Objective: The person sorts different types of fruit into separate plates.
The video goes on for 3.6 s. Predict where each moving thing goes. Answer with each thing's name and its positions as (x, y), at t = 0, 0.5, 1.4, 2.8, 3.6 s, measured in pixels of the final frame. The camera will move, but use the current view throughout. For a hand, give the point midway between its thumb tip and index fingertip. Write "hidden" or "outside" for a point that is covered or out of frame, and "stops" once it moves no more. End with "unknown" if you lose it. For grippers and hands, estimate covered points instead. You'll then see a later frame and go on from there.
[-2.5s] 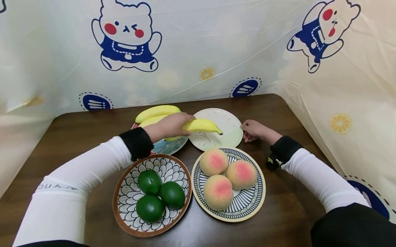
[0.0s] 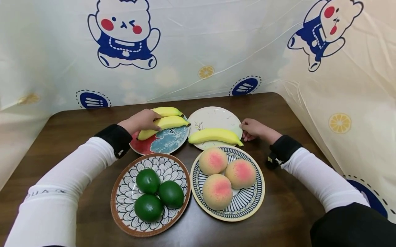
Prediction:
yellow banana: (163, 123) (177, 115) (215, 123) (213, 126) (213, 126)
yellow banana: (161, 111) (161, 111) (161, 111) (159, 120) (201, 110)
left hand: (160, 125) (172, 119) (213, 124) (155, 120) (194, 113)

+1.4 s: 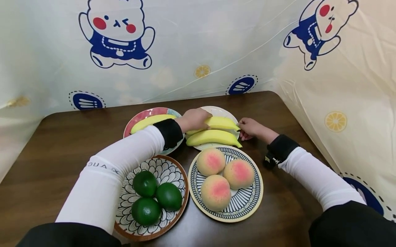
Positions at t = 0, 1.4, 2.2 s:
yellow banana: (153, 120) (155, 121) (197, 110)
left hand: (210, 124) (150, 121) (190, 113)

